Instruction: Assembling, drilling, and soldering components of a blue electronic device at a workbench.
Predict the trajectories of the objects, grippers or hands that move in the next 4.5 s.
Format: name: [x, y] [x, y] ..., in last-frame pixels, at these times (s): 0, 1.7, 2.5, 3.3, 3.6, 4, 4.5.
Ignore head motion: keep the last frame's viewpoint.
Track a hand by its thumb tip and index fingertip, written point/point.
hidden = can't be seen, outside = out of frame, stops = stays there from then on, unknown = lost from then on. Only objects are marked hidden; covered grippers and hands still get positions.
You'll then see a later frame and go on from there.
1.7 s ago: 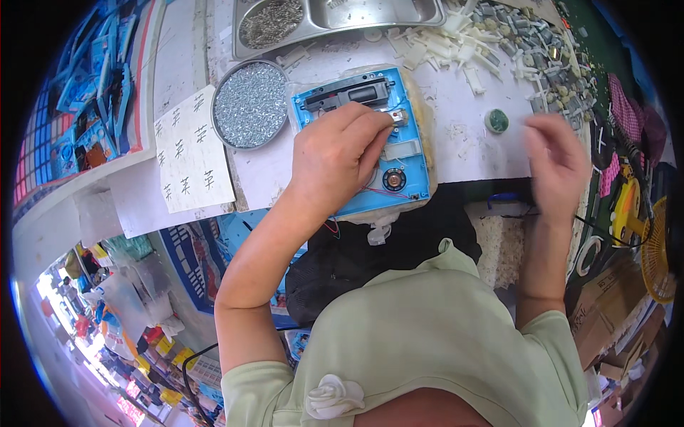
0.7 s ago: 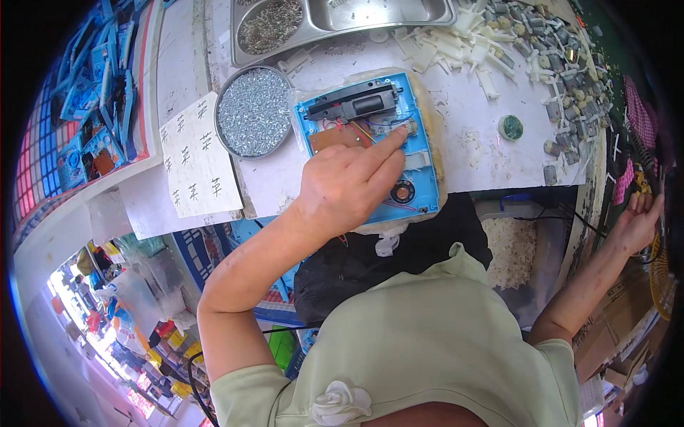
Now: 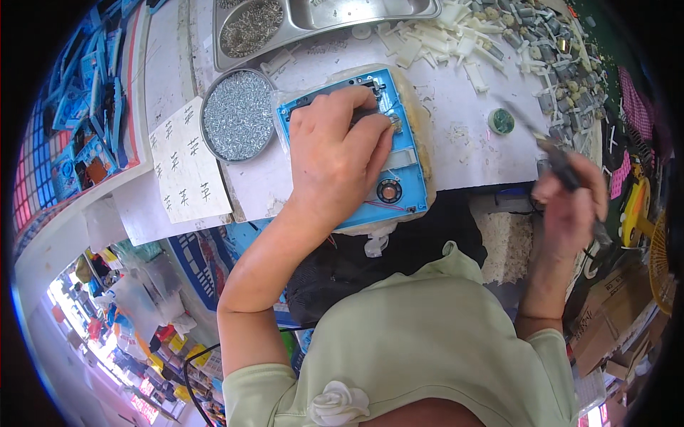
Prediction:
black soldering iron: [564, 171] [491, 173] [492, 174] [497, 173] [494, 174] [492, 181] [487, 183]
right hand: [581, 199]/[572, 156] [471, 179]/[478, 151] [471, 178]/[478, 153] [478, 176]/[484, 151] [475, 178]/[483, 153] [471, 187]/[476, 160] [465, 190]/[471, 164]

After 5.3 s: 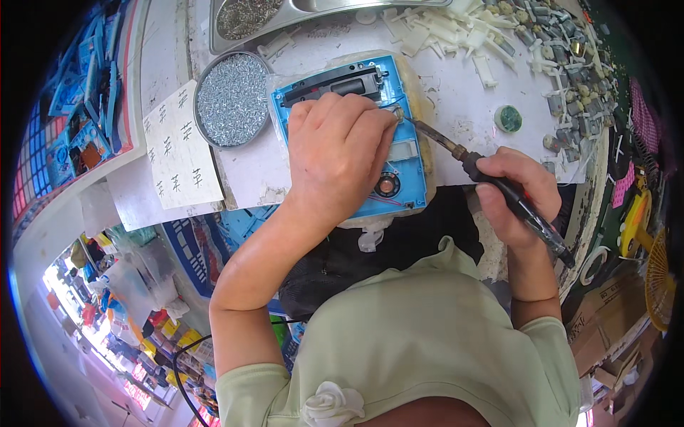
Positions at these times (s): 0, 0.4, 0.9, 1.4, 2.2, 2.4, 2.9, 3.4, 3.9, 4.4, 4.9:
left hand: [381, 126]/[389, 118] [380, 127]/[390, 117] [382, 127]/[391, 117] [367, 132]/[374, 117] [376, 127]/[380, 115] [377, 128]/[381, 116] [376, 128]/[381, 115] [375, 128]/[382, 114] [373, 134]/[381, 120] unknown

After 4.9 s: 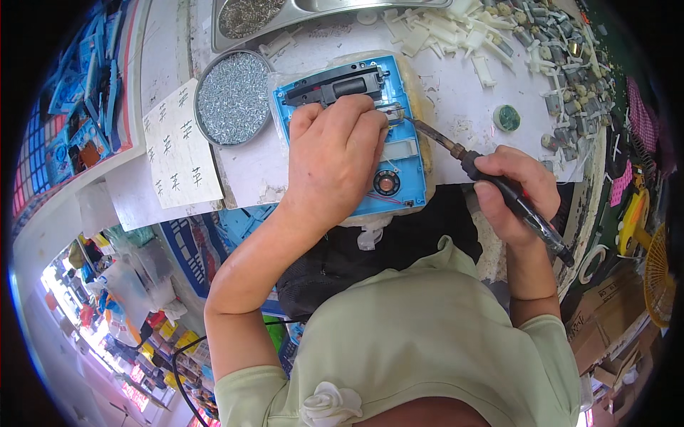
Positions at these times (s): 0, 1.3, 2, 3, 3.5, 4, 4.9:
black soldering iron: [495, 181] [498, 181] [500, 179] [506, 167] [505, 166] [508, 167] [508, 175]
thin yellow wire: hidden hidden hidden hidden [324, 120] [325, 126] [360, 119]
left hand: [372, 134]/[383, 120] [373, 132]/[382, 120] [372, 133]/[381, 121] [359, 126]/[366, 119] [311, 134]/[314, 128] [322, 138]/[322, 130] [378, 117]/[388, 108]
right hand: [473, 185]/[481, 159] [476, 182]/[483, 159] [478, 182]/[488, 155] [491, 167]/[501, 141] [489, 168]/[499, 142] [493, 171]/[502, 146] [491, 173]/[499, 147]

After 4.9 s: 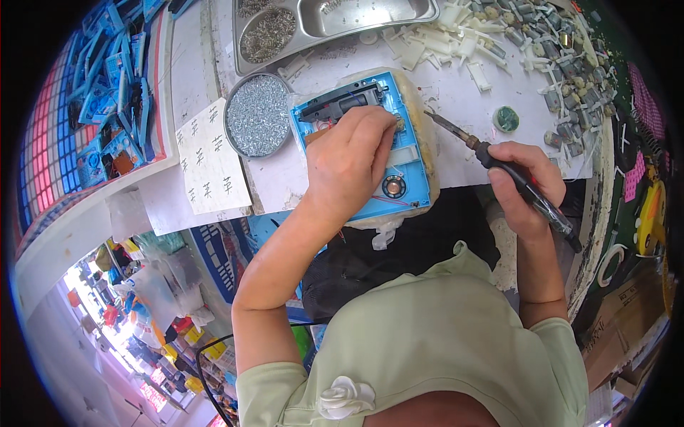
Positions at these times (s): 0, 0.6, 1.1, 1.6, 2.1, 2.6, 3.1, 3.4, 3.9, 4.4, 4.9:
black soldering iron: [506, 173] [413, 110] [414, 95] [499, 141] [490, 180] [488, 177] [485, 177] [490, 178] [492, 176] [498, 181] [499, 182]
thin yellow wire: [365, 131] [384, 127] [383, 126] hidden hidden hidden hidden hidden hidden hidden hidden
left hand: [384, 128]/[390, 119] [380, 137]/[376, 128] [375, 132]/[374, 124] [381, 136]/[384, 122] [380, 134]/[384, 122] [378, 134]/[384, 121] [378, 133]/[384, 120] [378, 133]/[383, 121] stops
right hand: [489, 172]/[495, 147] [397, 128]/[378, 74] [397, 126]/[382, 71] [483, 156]/[489, 118] [477, 181]/[480, 156] [475, 179]/[477, 156] [471, 181]/[472, 159] [476, 182]/[477, 158] [478, 182]/[480, 158] [482, 183]/[484, 161] [482, 187]/[484, 162]

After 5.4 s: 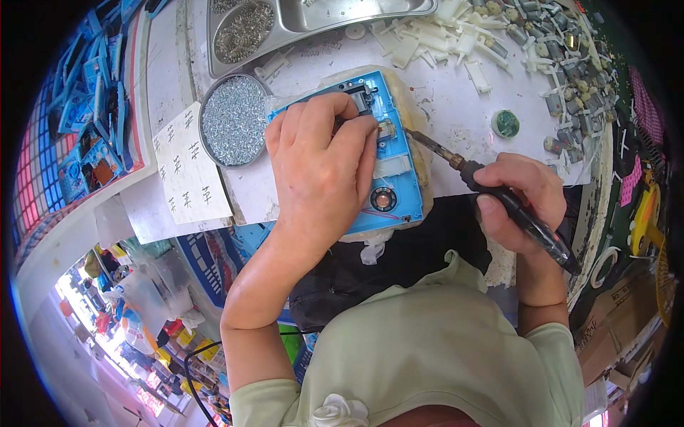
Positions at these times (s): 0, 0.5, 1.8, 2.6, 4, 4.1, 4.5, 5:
black soldering iron: [496, 193] [489, 186] [476, 197] [484, 194] [381, 89] [373, 90] [379, 101] [445, 174]
left hand: [369, 139]/[369, 127] [369, 141]/[370, 133] [363, 137]/[370, 135] [369, 137]/[371, 128] [337, 135]/[341, 126] [331, 135]/[334, 128] [333, 142]/[326, 135] [333, 136]/[325, 135]
right hand: [478, 198]/[483, 172] [470, 189]/[475, 163] [462, 194]/[457, 183] [467, 191]/[468, 178] [348, 120]/[327, 51] [343, 119]/[315, 55] [358, 130]/[334, 76] [431, 183]/[433, 146]

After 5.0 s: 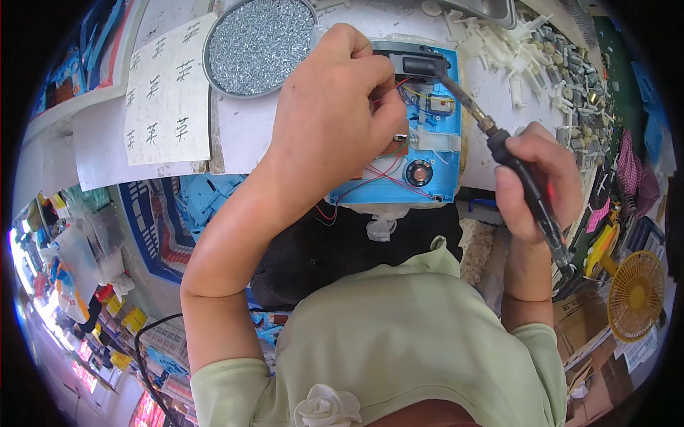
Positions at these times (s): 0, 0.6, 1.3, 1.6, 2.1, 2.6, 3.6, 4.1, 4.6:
black soldering iron: [511, 163] [492, 164] [492, 168] [499, 164] [491, 150] [491, 149] [511, 172] [537, 176] [481, 112]
left hand: [388, 91]/[376, 88] [387, 89]/[372, 87] [387, 89]/[373, 87] [387, 91]/[372, 87] [388, 91]/[368, 88] [386, 90]/[369, 87] [382, 89]/[371, 85] [413, 153]/[426, 136] [416, 130]/[416, 122]
right hand: [492, 168]/[508, 137] [470, 166]/[485, 137] [471, 168]/[481, 148] [479, 164]/[488, 140] [473, 152]/[477, 126] [473, 152]/[478, 125] [494, 177]/[509, 152] [523, 179]/[544, 153] [448, 131]/[474, 75]

